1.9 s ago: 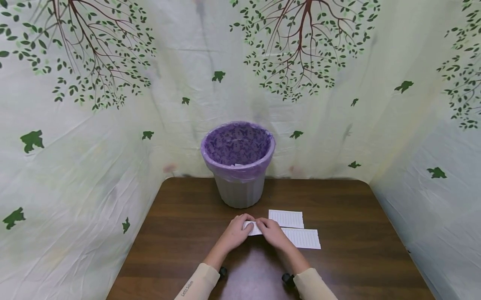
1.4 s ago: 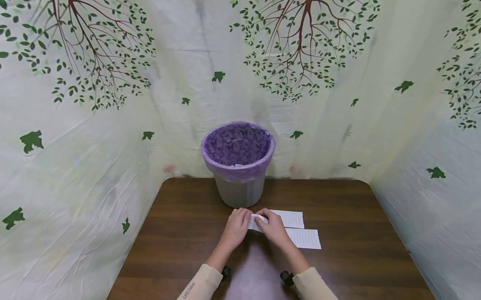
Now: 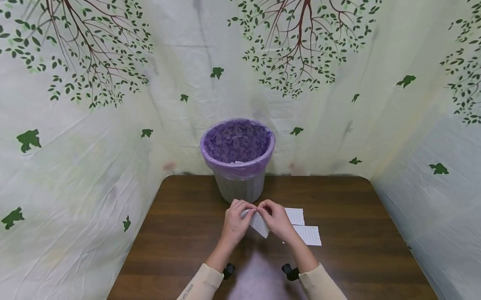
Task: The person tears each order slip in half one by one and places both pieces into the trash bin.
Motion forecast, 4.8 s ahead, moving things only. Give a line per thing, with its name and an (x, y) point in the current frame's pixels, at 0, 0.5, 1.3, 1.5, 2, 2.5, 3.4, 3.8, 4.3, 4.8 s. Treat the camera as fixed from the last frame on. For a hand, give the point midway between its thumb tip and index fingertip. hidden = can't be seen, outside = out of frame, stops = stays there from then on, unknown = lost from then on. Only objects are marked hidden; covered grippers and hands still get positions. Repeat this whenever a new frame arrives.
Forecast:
white lined order slip: (258, 223) (258, 223) (254, 217) (258, 213) (253, 217) (249, 212) (249, 166) (248, 154) (245, 149) (250, 149)
left hand: (250, 208) (249, 209) (248, 207) (249, 209) (245, 205) (241, 198) (236, 151) (233, 139) (229, 135) (230, 136)
right hand: (251, 209) (251, 209) (255, 205) (258, 205) (267, 203) (266, 199) (248, 153) (245, 139) (244, 134) (245, 135)

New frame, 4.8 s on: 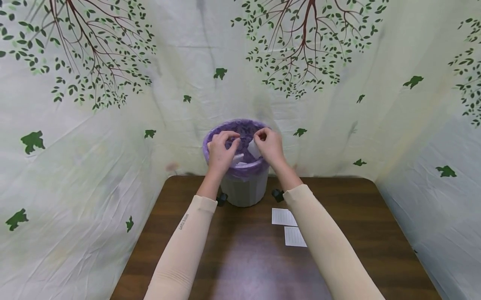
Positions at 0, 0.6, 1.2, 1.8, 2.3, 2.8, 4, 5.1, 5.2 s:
left hand: (233, 137) (240, 146) (252, 166) (258, 183) (262, 193) (271, 206) (287, 228) (292, 234) (291, 234)
right hand: (248, 136) (252, 142) (270, 164) (289, 189) (291, 201) (295, 215) (302, 225) (302, 234) (301, 234)

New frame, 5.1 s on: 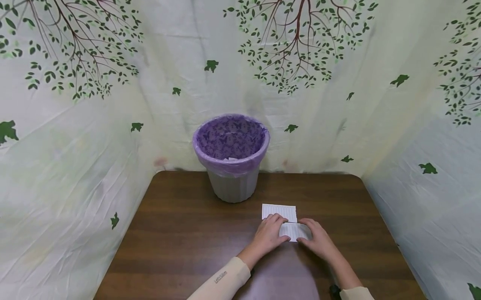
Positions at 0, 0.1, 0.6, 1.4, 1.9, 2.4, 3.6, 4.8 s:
white lined order slip: (294, 232) (294, 232) (292, 231) (292, 233) (293, 235) (294, 236) (288, 233) (284, 225)
left hand: (281, 229) (281, 229) (281, 229) (281, 231) (285, 231) (283, 231) (280, 225) (275, 220)
right hand: (291, 229) (290, 230) (287, 230) (287, 232) (285, 233) (285, 230) (282, 225) (278, 218)

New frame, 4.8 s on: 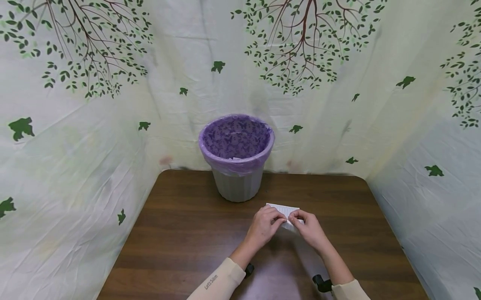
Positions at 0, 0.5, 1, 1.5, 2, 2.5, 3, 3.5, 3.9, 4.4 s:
white lined order slip: (289, 224) (291, 226) (293, 231) (298, 237) (295, 231) (286, 214) (278, 197) (272, 182) (265, 168) (255, 148)
left hand: (280, 220) (279, 220) (280, 220) (272, 216) (258, 209) (248, 197) (242, 181) (240, 167) (238, 155) (233, 138)
right hand: (282, 218) (283, 218) (286, 218) (289, 222) (286, 214) (277, 199) (269, 183) (263, 167) (257, 152) (247, 133)

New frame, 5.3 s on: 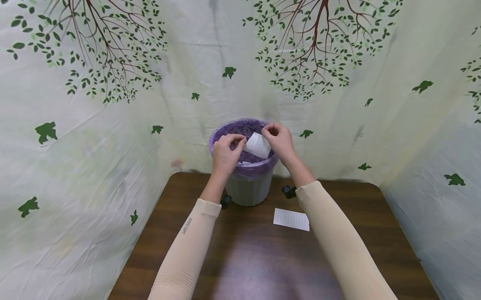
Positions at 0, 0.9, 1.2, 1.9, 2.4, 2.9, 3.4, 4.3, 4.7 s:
left hand: (238, 139) (241, 142) (248, 147) (257, 165) (266, 179) (271, 193) (274, 200) (279, 209) (280, 211)
right hand: (256, 131) (269, 140) (277, 149) (289, 169) (293, 185) (294, 196) (293, 204) (292, 212) (290, 213)

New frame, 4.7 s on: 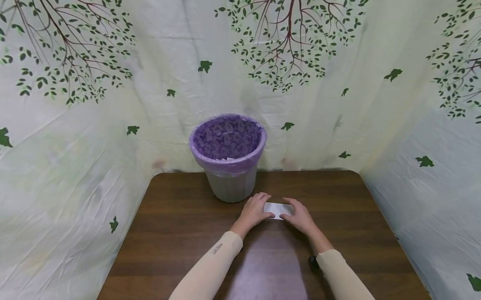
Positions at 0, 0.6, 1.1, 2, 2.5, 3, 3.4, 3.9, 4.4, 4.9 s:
white lined order slip: (278, 211) (277, 210) (276, 211) (278, 212) (278, 213) (277, 214) (272, 216) (268, 220) stops
left hand: (266, 205) (266, 207) (266, 208) (269, 212) (269, 215) (268, 211) (264, 208) (263, 209) (261, 207) (260, 206)
right hand: (275, 207) (273, 209) (273, 209) (272, 212) (272, 211) (271, 211) (267, 210) (264, 210) (263, 207) (261, 207)

